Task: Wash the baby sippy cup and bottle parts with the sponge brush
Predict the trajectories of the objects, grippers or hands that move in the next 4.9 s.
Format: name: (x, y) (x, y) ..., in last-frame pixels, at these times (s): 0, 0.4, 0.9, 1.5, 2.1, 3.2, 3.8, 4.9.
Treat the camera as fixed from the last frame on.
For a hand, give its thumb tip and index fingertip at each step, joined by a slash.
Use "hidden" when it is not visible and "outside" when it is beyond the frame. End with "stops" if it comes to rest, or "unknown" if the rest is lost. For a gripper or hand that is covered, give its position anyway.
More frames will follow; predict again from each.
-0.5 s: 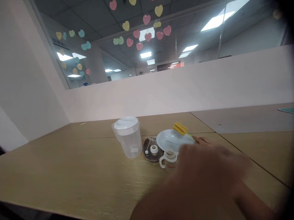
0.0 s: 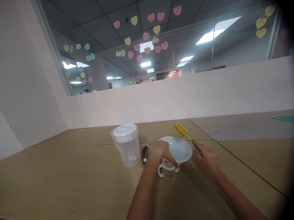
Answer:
yellow sponge brush with green handle: (188, 137) (190, 136) (192, 142) (199, 138) (186, 140) (179, 143) (195, 149) (186, 140)
clear sippy cup with white handles: (169, 169) (174, 168) (172, 143) (181, 136) (169, 134) (158, 131) (165, 138) (183, 173)
left hand: (180, 169)/(169, 158) (178, 168)/(177, 149) (174, 141)/(170, 128) (193, 141)/(187, 134) (173, 140)/(170, 131) (162, 133)/(167, 132) (172, 139)/(163, 123) (185, 180)/(192, 159)
right hand: (196, 147)/(192, 139) (196, 146)/(195, 140) (187, 155)/(185, 144) (188, 149)/(188, 141) (191, 148)/(187, 140) (192, 149)/(185, 143) (202, 155)/(197, 149) (189, 154)/(188, 158)

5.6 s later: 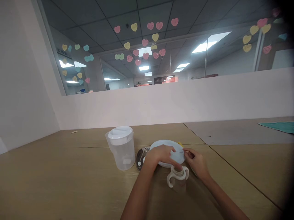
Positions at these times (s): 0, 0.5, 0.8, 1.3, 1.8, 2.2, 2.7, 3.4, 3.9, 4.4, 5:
thin wire straw brush: (179, 152) (174, 152) (174, 152) (170, 147) (170, 131) (171, 130) (168, 131) (166, 130) (164, 131) (160, 136) (164, 132)
clear nipple with weighted straw: (141, 156) (145, 149) (147, 145) (151, 139) (157, 138) (158, 138) (159, 139) (159, 138) (162, 139) (159, 140) (162, 138)
right hand: (185, 152)/(183, 150) (180, 153)/(178, 152) (179, 153)/(176, 152) (172, 142)/(171, 148) (171, 129)/(168, 133) (172, 129)/(169, 134) (169, 130)/(168, 135) (167, 129)/(165, 134) (164, 133)/(165, 141) (163, 131)/(164, 140) (166, 129)/(165, 129)

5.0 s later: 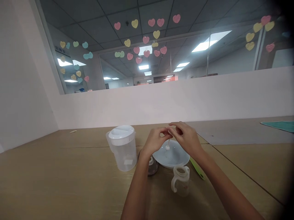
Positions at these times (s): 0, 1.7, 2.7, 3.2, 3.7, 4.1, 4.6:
thin wire straw brush: (169, 131) (244, 112) (180, 145) (178, 147) (178, 153) (165, 154) (165, 154)
clear nipple with weighted straw: (168, 138) (169, 141) (168, 145) (168, 149) (173, 148) (182, 138) (185, 147)
left hand: (172, 134)/(174, 135) (165, 138)/(168, 138) (164, 143)/(167, 146) (165, 150)/(168, 150) (171, 150)/(175, 152) (179, 140)/(182, 143) (184, 149)/(186, 152)
right hand: (170, 128)/(169, 128) (220, 112)/(230, 125) (180, 140)/(181, 143) (182, 139)/(182, 141) (184, 145)/(182, 144) (181, 141)/(180, 140) (182, 135)/(178, 138)

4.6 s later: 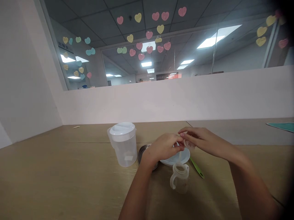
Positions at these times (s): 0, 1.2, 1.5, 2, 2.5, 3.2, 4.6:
clear nipple with weighted straw: (185, 145) (177, 159) (176, 163) stops
white screw collar ring: (148, 157) (148, 157) (148, 157) (148, 157) (148, 152) (179, 129) (179, 160)
left hand: (184, 147)/(186, 150) (169, 159)/(173, 162) (157, 148)/(161, 148) (148, 157)/(149, 152) (148, 148)/(148, 147) (172, 124)/(174, 125) (169, 162)/(168, 147)
right hand: (183, 134)/(179, 137) (178, 167)/(169, 150) (177, 168)/(168, 148) (174, 165)/(167, 146) (172, 154)/(169, 142) (169, 130)/(167, 119) (176, 159)/(173, 155)

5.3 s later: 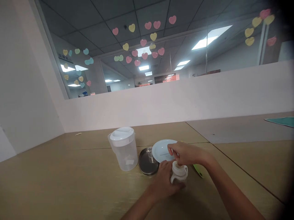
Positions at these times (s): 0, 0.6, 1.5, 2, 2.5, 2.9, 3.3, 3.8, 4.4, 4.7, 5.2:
clear sippy cup with white handles: (179, 178) (176, 178) (176, 177) (177, 179) (173, 176) stops
white screw collar ring: (180, 169) (176, 169) (176, 169) (178, 172) (174, 167) (175, 167) (176, 166) (174, 167) stops
clear dome cap: (150, 153) (150, 153) (150, 153) (150, 153) (150, 153) (150, 153) (150, 153) (150, 155) (149, 154) (175, 164) (172, 163)
left hand: (186, 186)/(180, 163) (181, 186)/(174, 164) (180, 186)/(175, 163) (181, 187)/(173, 162) (175, 186)/(172, 161) (174, 184)/(172, 160) (151, 156)/(151, 149) (153, 163)/(152, 151) (152, 157)/(148, 150) (176, 174)/(174, 161) (172, 174)/(169, 160)
right hand: (183, 163)/(175, 157) (171, 159)/(172, 157) (171, 160)/(165, 152) (170, 158)/(169, 153) (172, 170)/(176, 167) (171, 167)/(178, 167) (170, 169)/(178, 165) (169, 172)/(176, 166) (171, 170)/(175, 166) (172, 170)/(177, 169) (173, 170)/(172, 154)

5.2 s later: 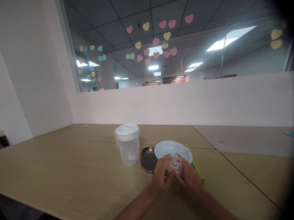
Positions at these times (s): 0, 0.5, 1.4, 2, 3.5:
clear dome cap: (175, 163) (175, 162) (173, 161) (173, 162) (182, 157)
left hand: (173, 173)/(172, 159) (174, 177)/(170, 158) (174, 177)/(169, 159) (174, 177)/(168, 159) (181, 182)/(171, 157)
right hand: (175, 170)/(175, 155) (176, 169)/(174, 160) (175, 170)/(177, 169) (175, 171)/(176, 169) (181, 163)/(183, 150)

